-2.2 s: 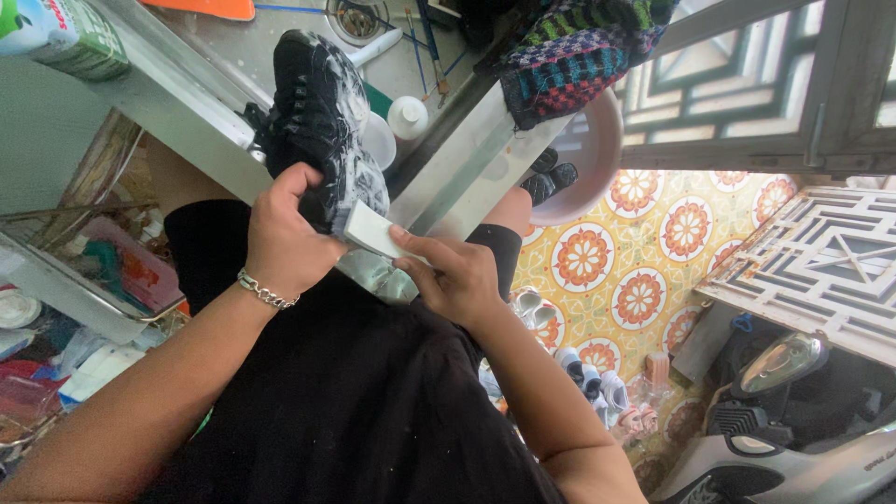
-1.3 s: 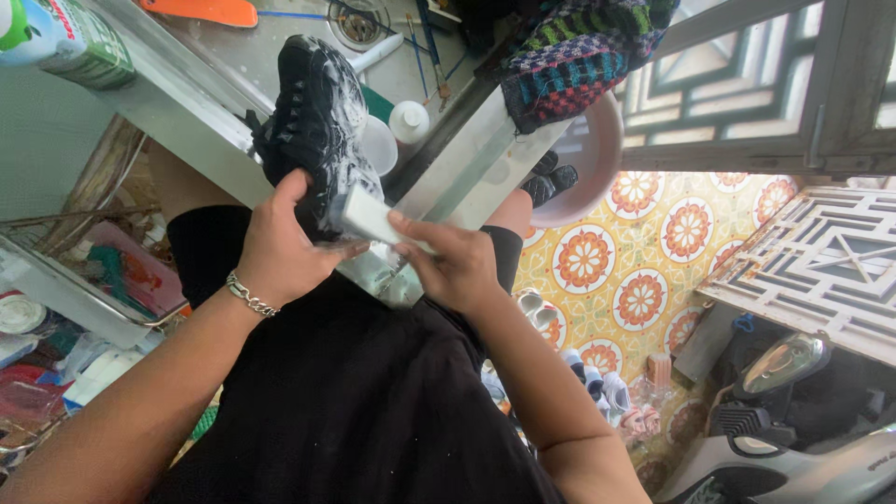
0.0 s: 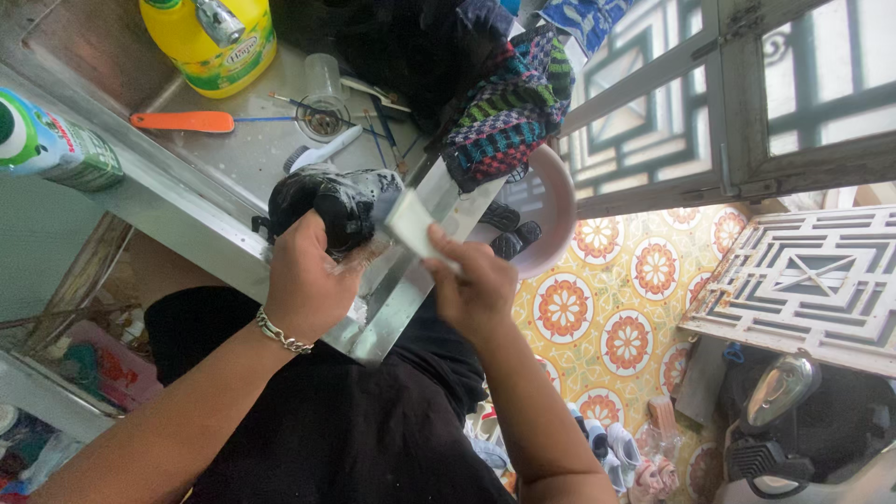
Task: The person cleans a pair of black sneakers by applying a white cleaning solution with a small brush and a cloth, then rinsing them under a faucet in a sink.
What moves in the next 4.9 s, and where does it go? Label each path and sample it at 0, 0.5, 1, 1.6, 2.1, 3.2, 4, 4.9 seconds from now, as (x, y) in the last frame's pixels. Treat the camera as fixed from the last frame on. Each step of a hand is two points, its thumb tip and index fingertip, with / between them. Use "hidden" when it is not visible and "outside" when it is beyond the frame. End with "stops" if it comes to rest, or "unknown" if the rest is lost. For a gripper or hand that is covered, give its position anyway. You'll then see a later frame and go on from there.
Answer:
black sneaker: (333, 207) (353, 205) (326, 284) (338, 281) (344, 280) (338, 278) (348, 272) (346, 277)
white rectangular scrub brush: (419, 231) (454, 222) (411, 245) (403, 237) (426, 215) (371, 273) (329, 334) (344, 325)
left hand: (378, 252)/(340, 247) (379, 264)/(351, 258) (375, 201)/(356, 213) (376, 204)/(359, 211) (379, 205)/(357, 218) (388, 202)/(348, 217) (383, 197)/(355, 206) (397, 210)/(360, 223)
right hand: (429, 257)/(436, 231) (462, 252)/(467, 226) (429, 272)/(431, 250) (421, 261)/(424, 243) (439, 236)/(443, 218) (390, 300)/(392, 277) (370, 362)/(368, 331) (382, 350)/(377, 322)

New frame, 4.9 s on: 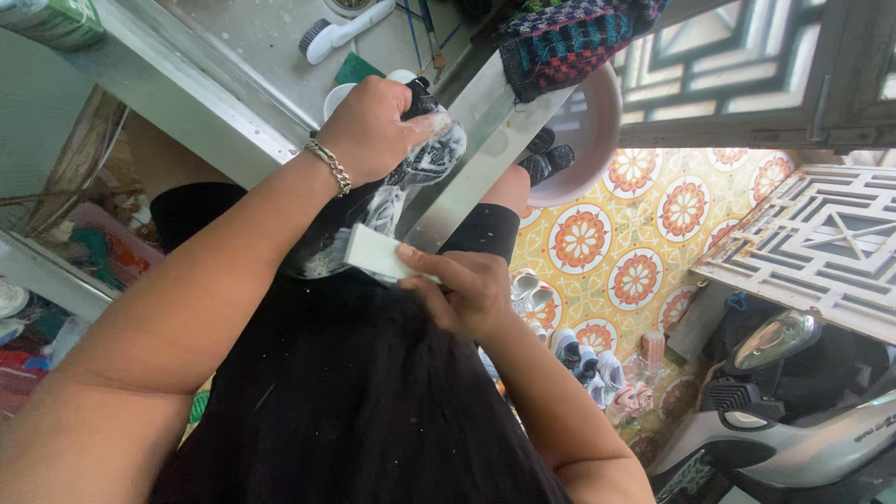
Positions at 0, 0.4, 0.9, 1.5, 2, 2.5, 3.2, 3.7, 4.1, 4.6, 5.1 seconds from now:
black sneaker: (375, 199) (372, 213) (382, 205) (298, 143) (283, 154) (269, 133) (247, 99) (247, 102) (332, 181) (347, 186) (343, 180)
white rectangular scrub brush: (385, 258) (430, 200) (474, 163) (419, 17) outside outside stops
white oval scrub brush: (346, 31) (346, 31) (346, 31) (346, 31) (332, 43) (313, 17) (358, 50) (403, 84) (434, 147) (448, 160) (393, 215)
left hand: (440, 125)/(395, 137) (443, 127)/(406, 142) (435, 119)/(403, 142) (291, 215)/(280, 178) (245, 165)/(245, 157) (239, 113)/(264, 118) (171, 109)/(219, 87) (160, 115)/(219, 82) (407, 252)/(407, 202) (397, 267)/(400, 247) (402, 271)/(405, 227)
right hand: (411, 283)/(410, 254) (448, 231)/(455, 216) (486, 188)/(494, 171) (420, 45)/(433, 8) (365, 42)/(365, 34) (355, 30)/outside (359, 134)/(367, 128) (435, 128)/(416, 73) (447, 175)/(454, 133) (448, 184)/(457, 154) (412, 237)/(411, 205)

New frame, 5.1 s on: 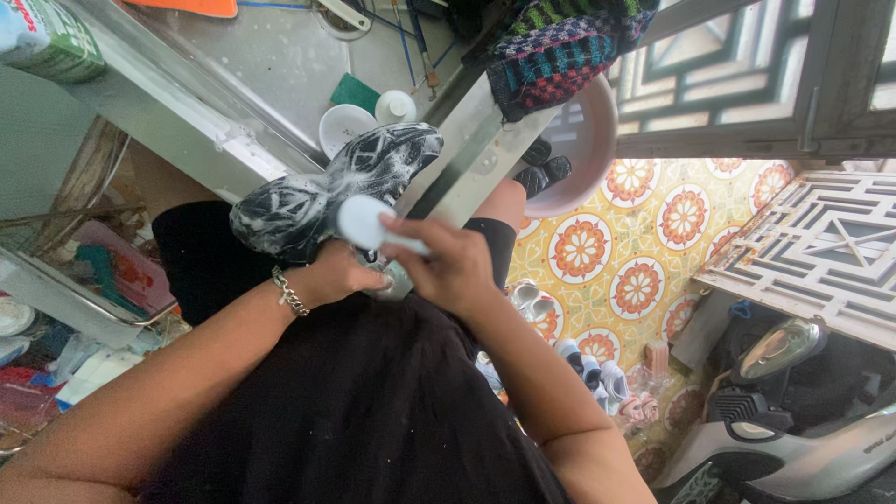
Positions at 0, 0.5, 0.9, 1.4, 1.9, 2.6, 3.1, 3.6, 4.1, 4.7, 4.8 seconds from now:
black sneaker: (333, 193) (336, 193) (330, 188) (341, 193) (336, 178) (338, 185) (347, 179) (347, 183) (347, 178) (349, 174) (353, 182)
white oval scrub brush: (377, 227) (441, 163) (425, 175) (444, 161) (379, 191) (380, 190) (421, 158) (402, 189) (391, 190) (392, 172) (422, 155)
left hand: (390, 279)/(394, 237) (390, 280)/(398, 233) (377, 272)/(393, 234) (324, 240)/(349, 216) (307, 190)/(350, 158) (281, 170)/(342, 155) (275, 172)/(343, 153) (268, 159)/(344, 153) (285, 156)/(348, 150) (284, 157)/(355, 151) (282, 159)/(356, 152)
right hand: (394, 248)/(391, 218) (428, 189)/(439, 164) (425, 193)/(440, 169) (433, 191)/(444, 163) (395, 208)/(404, 175) (393, 209)/(400, 178) (419, 188)/(428, 159) (408, 211)/(416, 181) (410, 210)/(420, 182) (407, 196)/(418, 167) (421, 182)/(432, 155)

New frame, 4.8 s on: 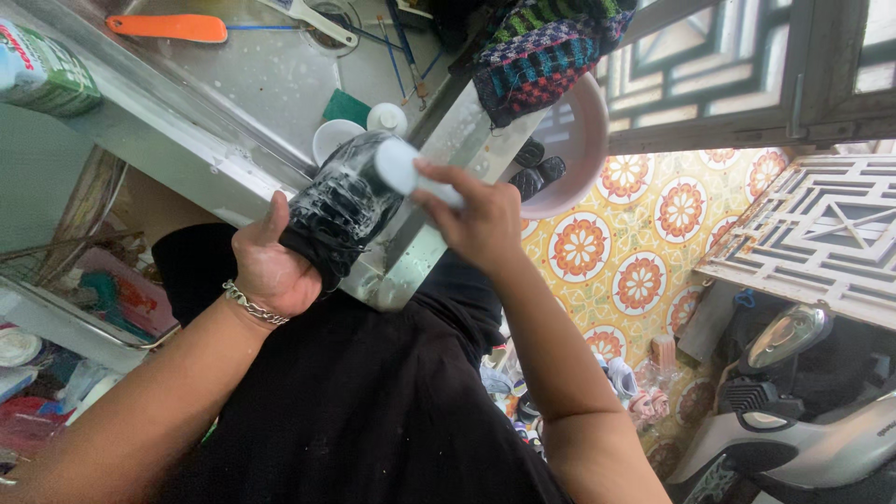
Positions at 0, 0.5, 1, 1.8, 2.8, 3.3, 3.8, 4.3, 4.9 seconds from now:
black sneaker: (343, 203) (344, 196) (339, 200) (248, 148) (284, 180) (346, 184) (350, 176) (350, 200) (342, 192)
white oval scrub brush: (409, 172) (378, 209) (419, 175) (367, 116) (430, 123) (387, 217) (366, 224) (408, 191) (380, 229)
left hand: (272, 187)/(345, 173) (274, 190)/(342, 173) (219, 170)/(346, 161) (237, 152)/(264, 137) (278, 206)/(294, 185) (270, 163)/(351, 158) (258, 166)/(358, 152) (236, 178)/(367, 164) (226, 155)/(355, 161)
right hand: (411, 198)/(420, 171) (397, 223)/(405, 194) (417, 209)/(428, 178) (390, 150)/(379, 117) (437, 177)/(442, 118) (392, 241)/(402, 215) (377, 253)/(384, 225) (409, 210)/(419, 185) (389, 250)/(394, 221)

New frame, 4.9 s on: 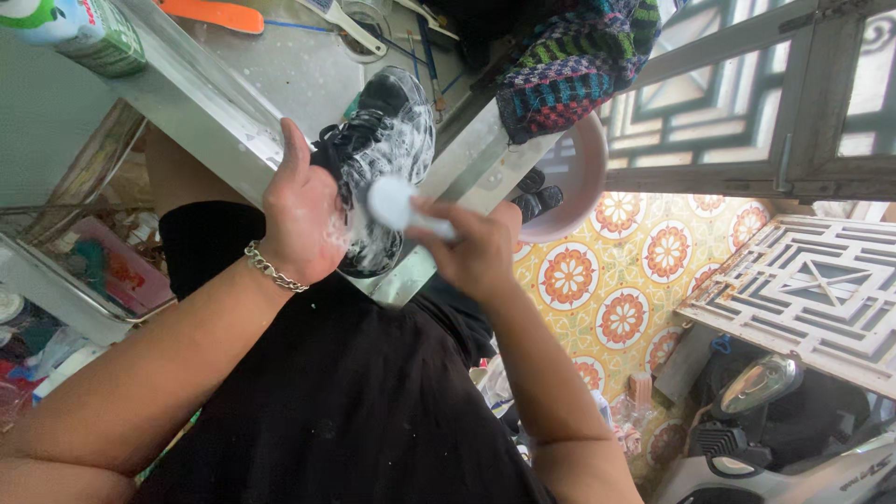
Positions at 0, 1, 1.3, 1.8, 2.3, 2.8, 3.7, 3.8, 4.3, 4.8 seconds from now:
black sneaker: (378, 165) (387, 167) (387, 171) (392, 154) (377, 159) (298, 164) (359, 194) (358, 203) (373, 205) (381, 158)
white oval scrub brush: (403, 209) (427, 164) (420, 178) (389, 200) (427, 181) (371, 125) (441, 165) (421, 189) (454, 166) (476, 182)
left hand: (282, 111)/(391, 140) (249, 137)/(394, 149) (250, 145)/(389, 155) (259, 147)/(391, 155) (247, 147)/(373, 147) (270, 140)/(282, 130) (402, 200)/(388, 168) (416, 205)/(400, 176) (409, 219)/(395, 189) (352, 197)/(377, 191)
right hand: (409, 231)/(418, 203) (419, 196)/(429, 167) (420, 200)/(431, 173) (396, 230)/(405, 196) (428, 213)/(444, 183) (398, 144)/(392, 129) (445, 194)/(459, 161) (426, 218)/(439, 192) (451, 180)/(465, 155) (486, 207)/(493, 192)

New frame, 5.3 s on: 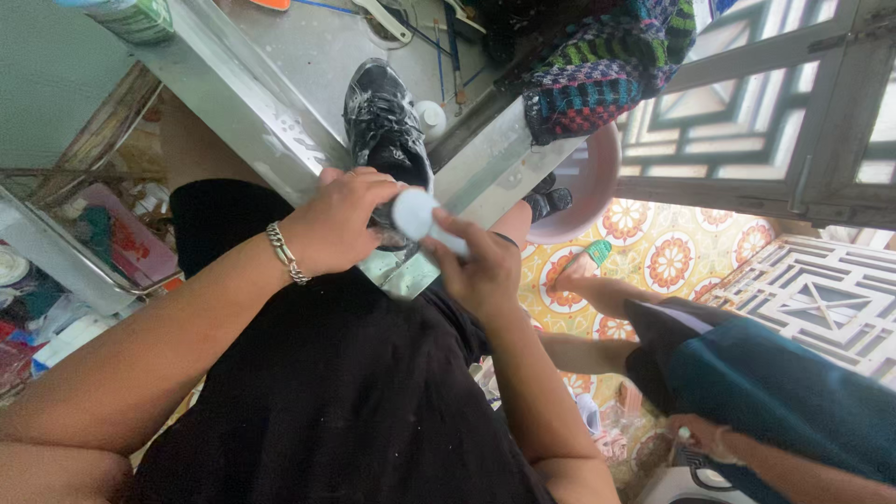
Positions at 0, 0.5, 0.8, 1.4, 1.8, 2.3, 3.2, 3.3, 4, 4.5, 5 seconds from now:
black sneaker: (385, 147) (385, 141) (390, 143) (388, 155) (381, 154) (388, 155) (378, 160) (373, 171) (392, 127) (324, 47) outside
white oval scrub brush: (423, 221) (417, 231) (415, 227) (424, 218) (406, 216) (383, 243) (380, 239) (435, 199) (456, 160) (457, 79) hidden
left hand: (396, 242)/(413, 192) (400, 238)/(407, 206) (405, 243)/(403, 205) (392, 246)/(382, 199) (388, 265)/(368, 211) (393, 268)/(377, 201) (378, 261)/(380, 205) (380, 260)/(381, 210) (399, 268)/(399, 214) (261, 34)/(362, 41) outside
right hand: (429, 240)/(441, 214) (422, 256)/(439, 234) (419, 252)/(436, 230) (425, 240)/(438, 217) (412, 234)/(422, 204) (398, 269)/(407, 240) (395, 268)/(405, 236) (434, 217)/(449, 191) (413, 209)/(427, 174) (459, 115)/(482, 85) (324, 69)/(315, 36)

